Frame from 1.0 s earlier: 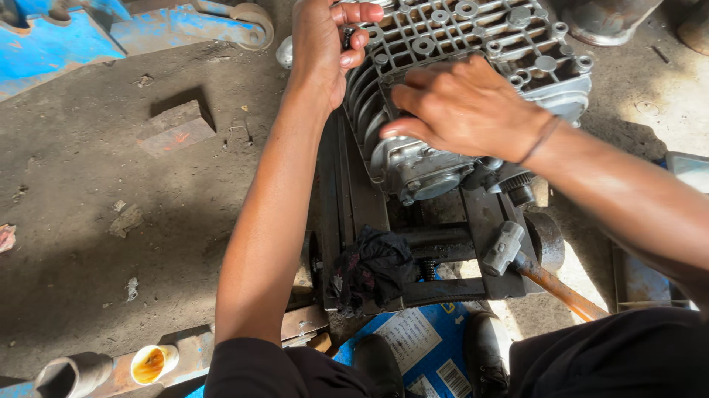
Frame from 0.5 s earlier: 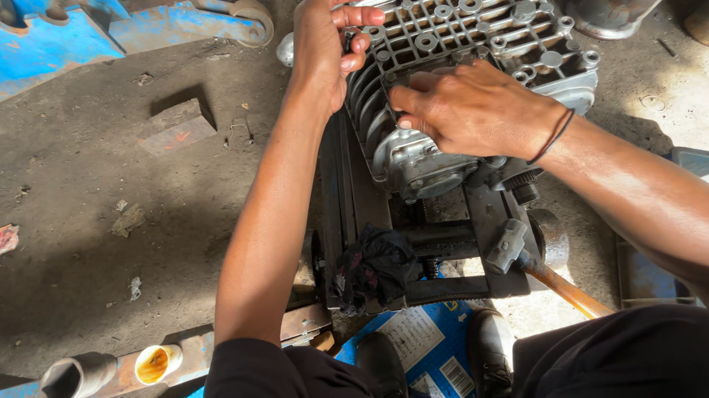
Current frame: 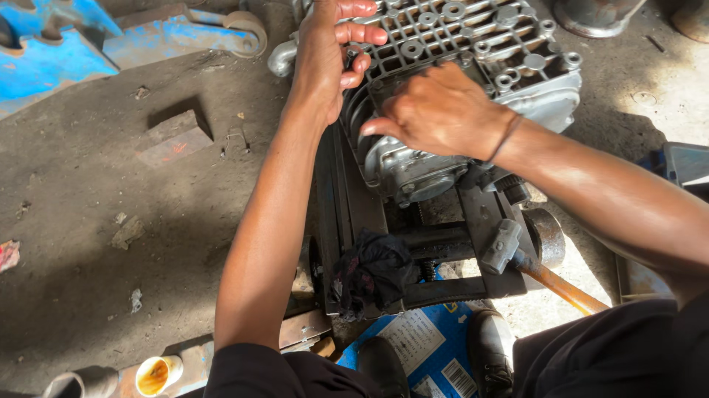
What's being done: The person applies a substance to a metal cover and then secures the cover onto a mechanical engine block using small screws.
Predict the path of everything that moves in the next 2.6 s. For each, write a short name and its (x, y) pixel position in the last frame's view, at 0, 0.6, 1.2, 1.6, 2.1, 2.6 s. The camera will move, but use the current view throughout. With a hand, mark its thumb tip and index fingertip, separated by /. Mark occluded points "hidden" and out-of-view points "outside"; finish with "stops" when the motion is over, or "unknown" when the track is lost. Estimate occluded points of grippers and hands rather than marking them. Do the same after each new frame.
small metal screw: hidden hidden (448, 70) (468, 104) (459, 119) hidden
handful of small screws: (348, 57) (355, 64) (361, 70) (347, 78) stops
left hand: outside/(368, 15) (349, 7)/(372, 14) (354, 26)/(375, 49) (341, 27)/(361, 45) (340, 23)/(362, 42) (339, 27)/(363, 51)
right hand: (374, 132)/(411, 124) (383, 83)/(351, 61) (460, 71)/(450, 64) (479, 108)/(466, 98) (471, 124)/(463, 112) (448, 122)/(461, 108)

